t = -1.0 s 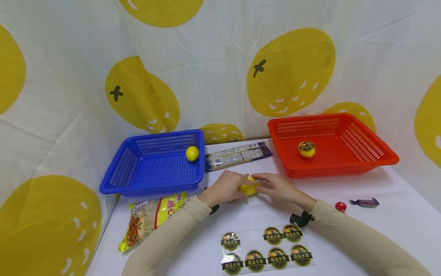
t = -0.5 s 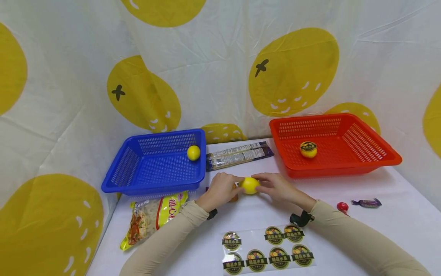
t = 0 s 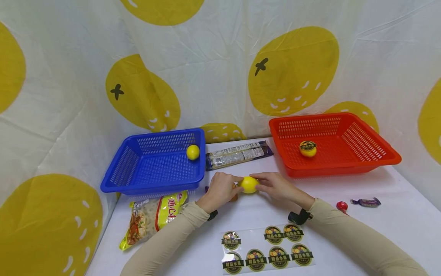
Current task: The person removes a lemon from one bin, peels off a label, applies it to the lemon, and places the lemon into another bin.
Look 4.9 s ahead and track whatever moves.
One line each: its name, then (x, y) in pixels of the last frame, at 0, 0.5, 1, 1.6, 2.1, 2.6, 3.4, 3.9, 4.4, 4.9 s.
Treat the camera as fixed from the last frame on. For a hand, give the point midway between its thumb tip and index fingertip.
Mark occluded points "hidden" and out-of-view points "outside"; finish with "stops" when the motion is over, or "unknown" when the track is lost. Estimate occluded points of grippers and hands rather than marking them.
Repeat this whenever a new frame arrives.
round black and gold label: (274, 235) (274, 235) (274, 235) (274, 235) (274, 237) (274, 237) (275, 239) (272, 235) (268, 228) (263, 224)
left hand: (249, 185) (249, 184) (252, 205) (269, 228) (275, 233) (276, 235) (275, 236) (272, 232) (267, 225) (263, 220)
right hand: (258, 183) (261, 181) (279, 208) (288, 234) (290, 235) (290, 235) (289, 235) (289, 234) (285, 219) (259, 180)

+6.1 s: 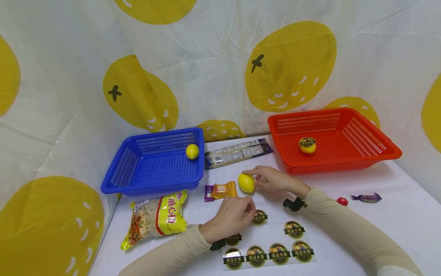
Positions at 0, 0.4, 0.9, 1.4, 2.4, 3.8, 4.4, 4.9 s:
round black and gold label: (259, 217) (256, 212) (247, 181) stops
left hand: (258, 213) (256, 206) (247, 179) (248, 178) (250, 179) stops

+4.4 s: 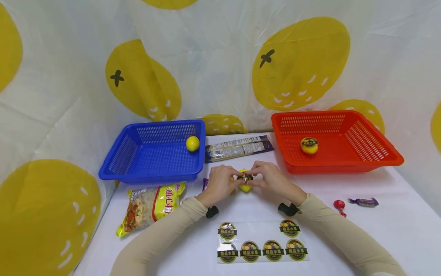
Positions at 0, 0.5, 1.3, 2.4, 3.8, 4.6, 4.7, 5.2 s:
yellow lemon: (245, 181) (246, 181) (246, 182) (247, 182) (265, 187) (318, 142) (315, 139) (299, 137)
round black and gold label: (245, 177) (247, 178) (246, 179) (247, 179) (265, 184) (320, 139) (317, 136) (299, 134)
left hand: (249, 179) (250, 179) (249, 180) (249, 180) (255, 167) (288, 159) (290, 157) (293, 157)
right hand: (250, 181) (253, 179) (254, 180) (249, 182) (269, 188) (323, 144) (320, 140) (302, 138)

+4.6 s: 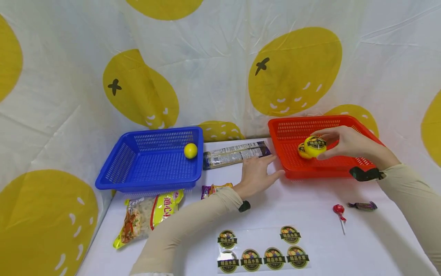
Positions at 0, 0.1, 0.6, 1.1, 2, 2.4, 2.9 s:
yellow lemon: (315, 146) (312, 143) (296, 142) (290, 150) (293, 152) stops
round black and gold label: (316, 143) (314, 140) (296, 139) (288, 147) (293, 149) stops
left hand: (286, 163) (287, 162) (291, 162) (292, 161) (292, 160) (292, 161) (271, 155)
right hand: (320, 148) (317, 145) (299, 143) (292, 151) (294, 150) (295, 140) (291, 137)

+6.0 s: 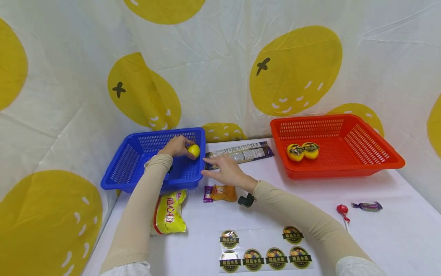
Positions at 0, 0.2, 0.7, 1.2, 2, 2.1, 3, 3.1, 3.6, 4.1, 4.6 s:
yellow lemon: (194, 151) (194, 152) (194, 153) (189, 151) (219, 158) (226, 161) (251, 180) stops
left hand: (199, 151) (199, 152) (199, 153) (195, 151) (225, 159) (233, 162) (259, 181) (260, 182) (261, 185) (260, 184) (254, 182)
right hand: (206, 167) (206, 167) (207, 167) (212, 169) (252, 172) (255, 173) (264, 180) (264, 180) (264, 181) (263, 181) (262, 176)

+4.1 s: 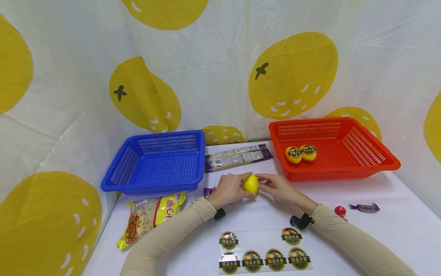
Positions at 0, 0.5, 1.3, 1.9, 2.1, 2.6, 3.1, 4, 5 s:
round black and gold label: (229, 241) (229, 241) (229, 241) (229, 241) (229, 241) (229, 242) (229, 242) (231, 234) (237, 219)
left hand: (259, 185) (252, 183) (250, 183) (241, 187) (235, 207) (236, 233) (236, 239) (237, 232) (242, 217)
right hand: (262, 182) (260, 177) (260, 182) (259, 198) (252, 225) (251, 239) (251, 240) (253, 223) (255, 180)

